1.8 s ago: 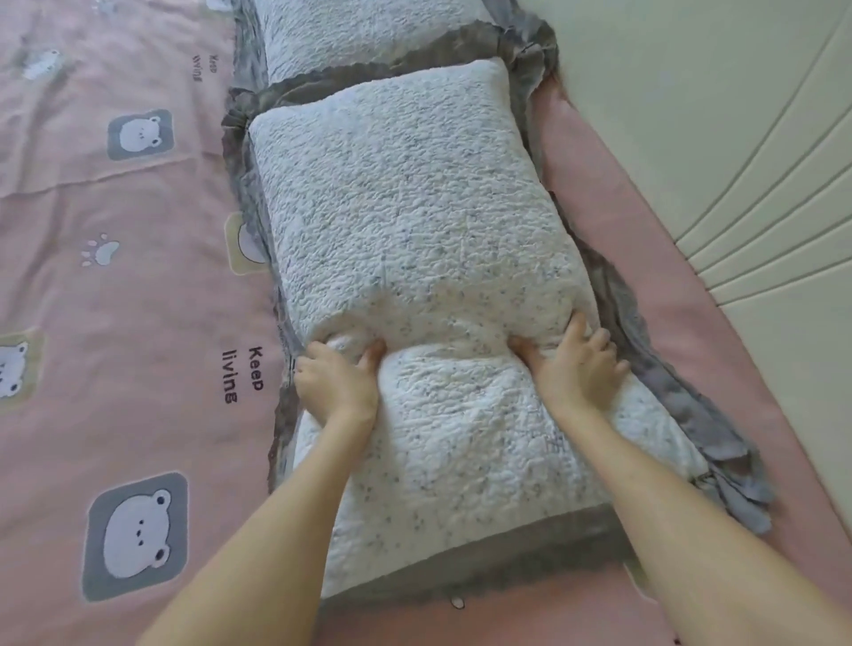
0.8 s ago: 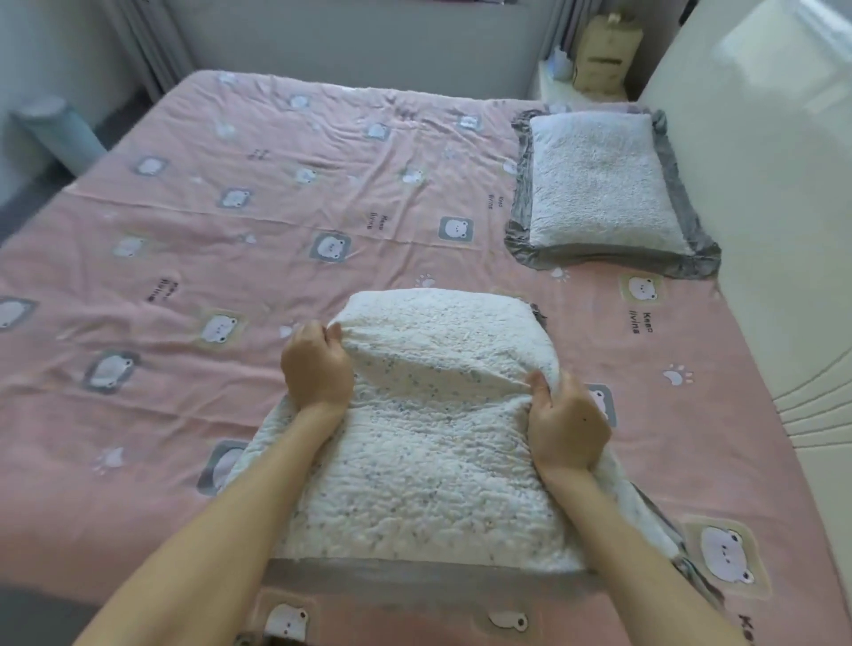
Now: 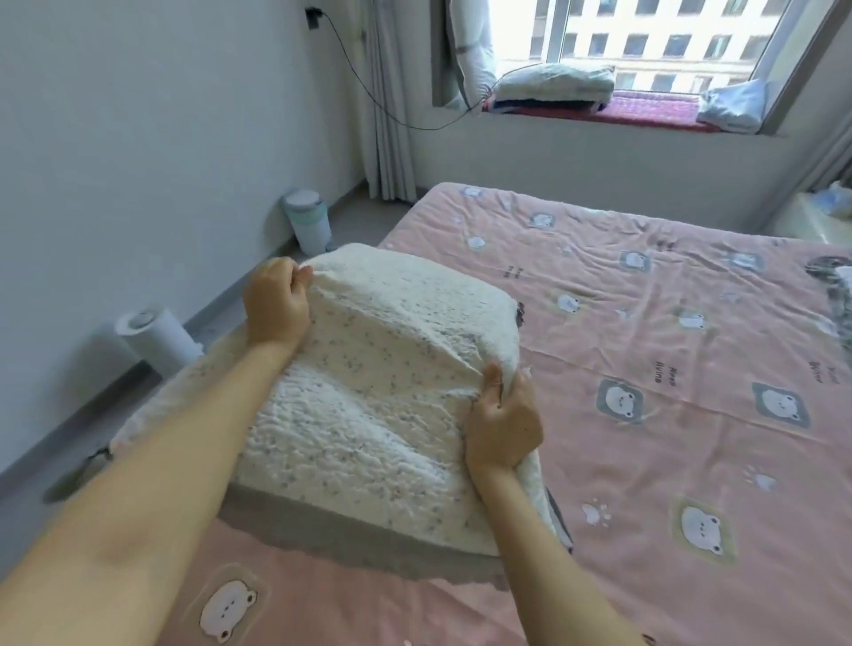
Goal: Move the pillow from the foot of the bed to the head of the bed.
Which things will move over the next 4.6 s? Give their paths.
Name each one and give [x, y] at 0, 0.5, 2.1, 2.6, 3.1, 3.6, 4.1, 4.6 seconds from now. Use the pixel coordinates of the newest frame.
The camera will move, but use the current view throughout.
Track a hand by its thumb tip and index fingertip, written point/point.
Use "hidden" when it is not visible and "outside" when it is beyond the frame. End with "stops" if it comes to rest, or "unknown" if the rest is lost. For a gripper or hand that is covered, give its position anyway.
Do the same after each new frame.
white pillow with gray ruffle: [379, 386] [413, 401] stops
white pillow with gray ruffle: [839, 293] [839, 293] outside outside outside outside outside outside
left hand: [298, 269]/[295, 290] [410, 358]/[406, 344] [817, 462]/[816, 441] [799, 490]/[796, 467] unknown
right hand: [495, 361]/[501, 373] [568, 477]/[558, 479] outside outside unknown

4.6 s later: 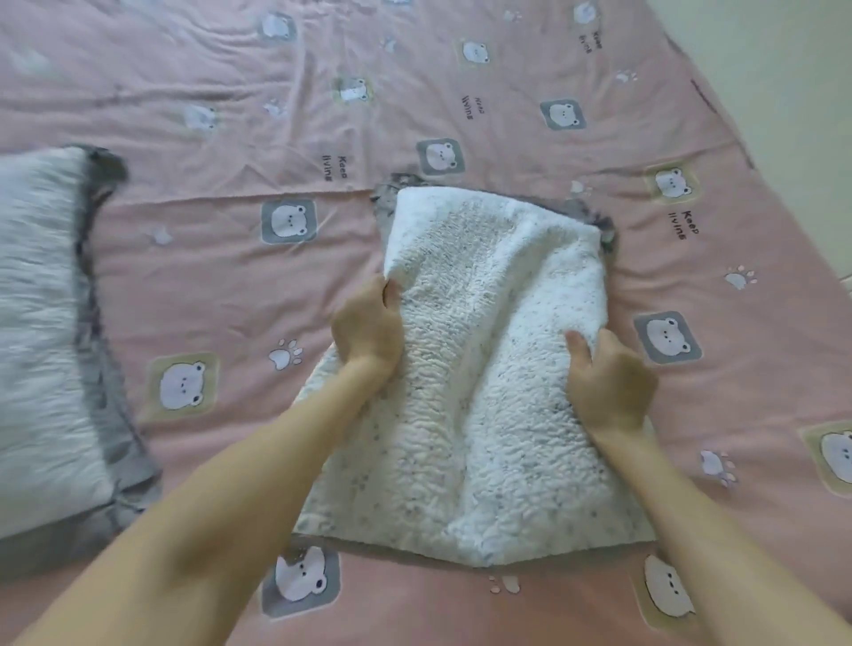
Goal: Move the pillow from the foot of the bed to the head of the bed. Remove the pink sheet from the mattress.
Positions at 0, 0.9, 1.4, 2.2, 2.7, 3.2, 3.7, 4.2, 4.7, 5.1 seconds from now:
white pillow with gray ruffle: [486, 366] outside stops
pink bear-print sheet: [333, 226] [333, 226] [333, 226] [333, 226] [333, 226] outside outside [841, 431] outside outside
left hand: [385, 277]/[384, 292] outside [74, 287]/[88, 237] [836, 456]/[836, 426] outside outside outside outside outside outside
right hand: [574, 329]/[589, 360] outside [390, 407]/[374, 424] outside outside outside outside outside outside unknown

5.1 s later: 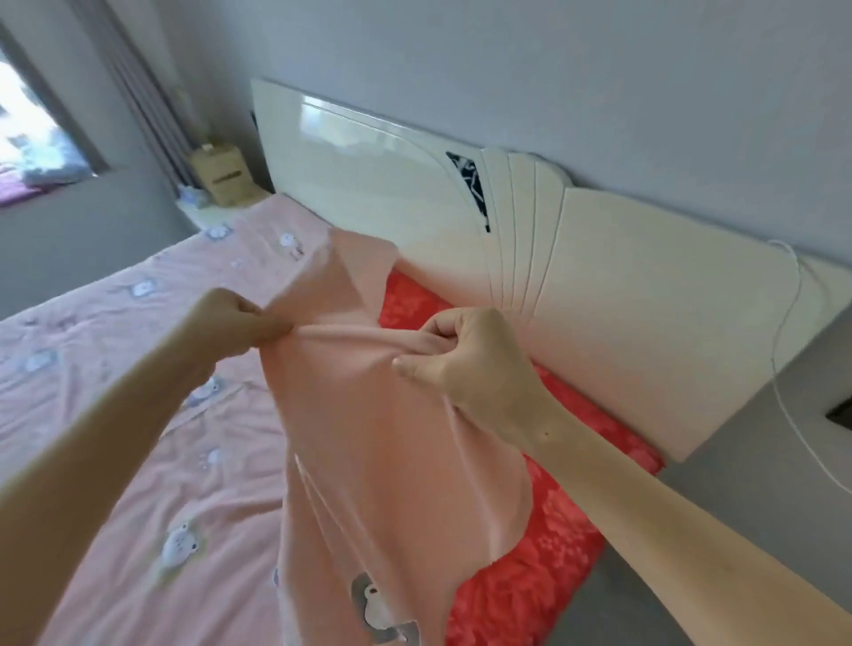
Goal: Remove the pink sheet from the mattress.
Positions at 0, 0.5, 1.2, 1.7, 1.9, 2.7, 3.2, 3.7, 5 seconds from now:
pink bear-print sheet: [253, 440] [80, 591] outside outside outside outside outside outside outside
left hand: [293, 324]/[271, 335] [322, 568]/[332, 568] outside unknown
right hand: [390, 361]/[409, 368] [328, 623]/[330, 616] [160, 613]/[199, 612] outside outside unknown

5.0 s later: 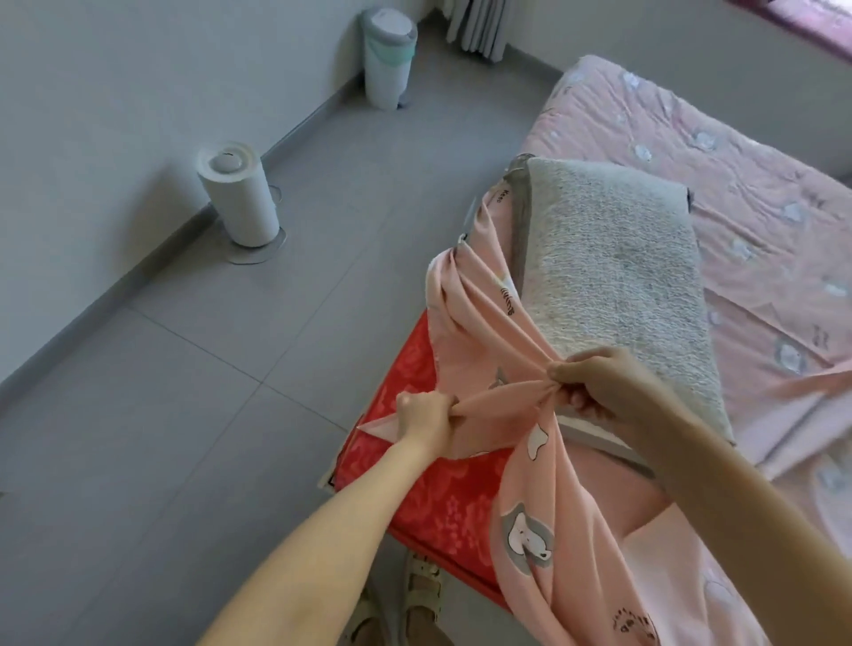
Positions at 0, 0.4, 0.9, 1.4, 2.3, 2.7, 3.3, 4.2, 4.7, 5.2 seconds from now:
pink bear-print sheet: [732, 386] [739, 407] [766, 351] [766, 351] [766, 351] [766, 351] [766, 351] [649, 74] [667, 35] outside
left hand: [455, 410]/[455, 410] [459, 373]/[445, 376] [733, 281]/[711, 261] [357, 116]/[360, 123] outside outside outside [580, 61]/[579, 59] [598, 29]/[600, 14] outside
right hand: [547, 376]/[555, 389] [593, 393]/[589, 404] [769, 381]/[775, 365] [506, 221]/[513, 219] [488, 67]/[484, 81] [521, 21]/[514, 25] [556, 18]/[551, 16] [584, 58]/[585, 71] [589, 37]/[592, 32] outside

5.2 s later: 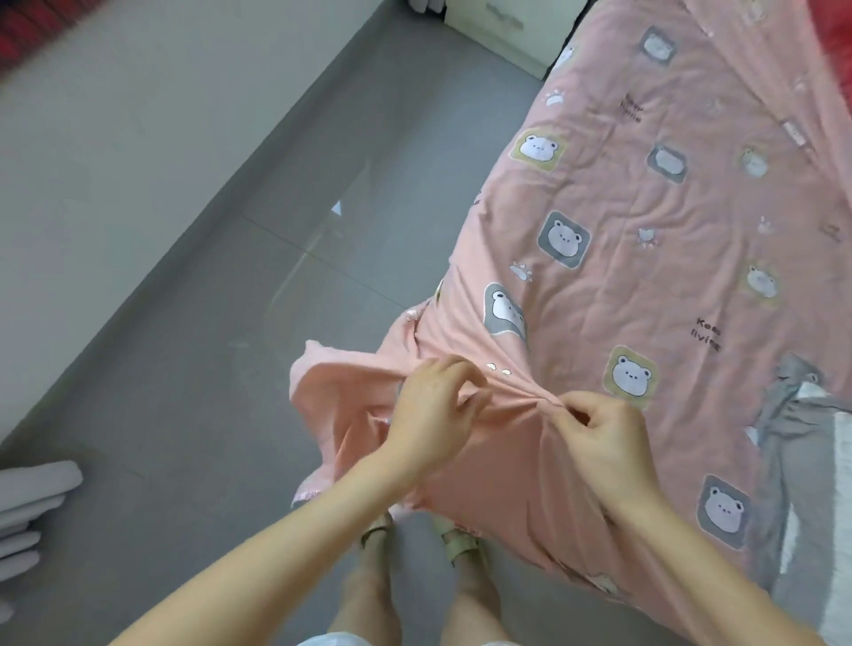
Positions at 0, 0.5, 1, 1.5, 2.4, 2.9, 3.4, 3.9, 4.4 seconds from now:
pink bear-print sheet: [652, 306] [831, 269] outside outside [706, 299] stops
left hand: [489, 395]/[480, 386] [492, 363]/[497, 333] outside [735, 210]/[714, 215] [235, 9]/[246, 15] outside outside outside outside
right hand: [537, 398]/[559, 434] [692, 365]/[729, 406] outside outside [491, 133]/[471, 132] outside outside outside outside

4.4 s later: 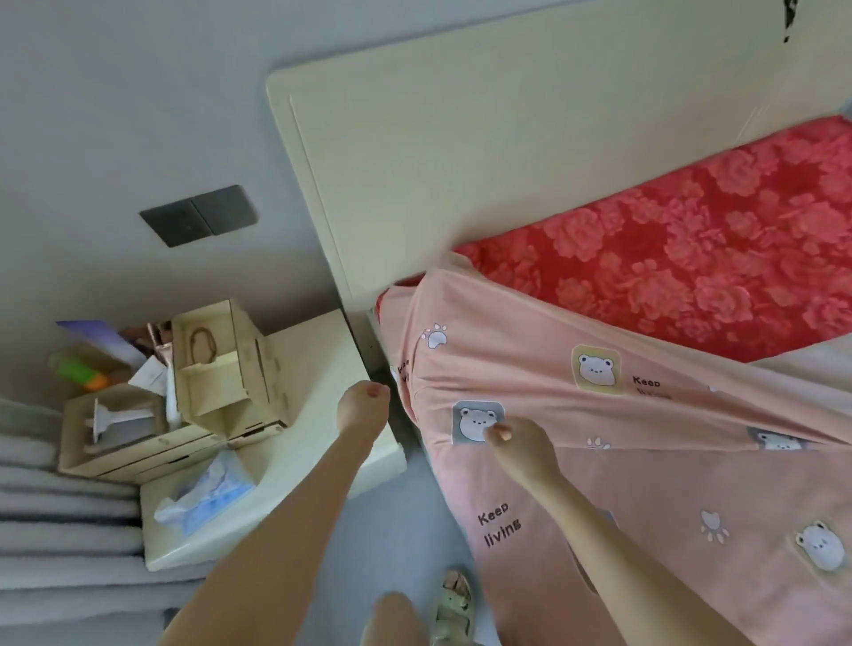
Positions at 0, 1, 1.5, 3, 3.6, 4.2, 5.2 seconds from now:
pink bear-print sheet: [652, 466] [595, 399] [660, 436] outside outside outside hidden
left hand: [376, 392]/[383, 404] [412, 308]/[414, 314] [386, 300]/[392, 306] outside unknown
right hand: [493, 428]/[491, 442] [454, 321]/[451, 329] [490, 330]/[490, 330] outside unknown

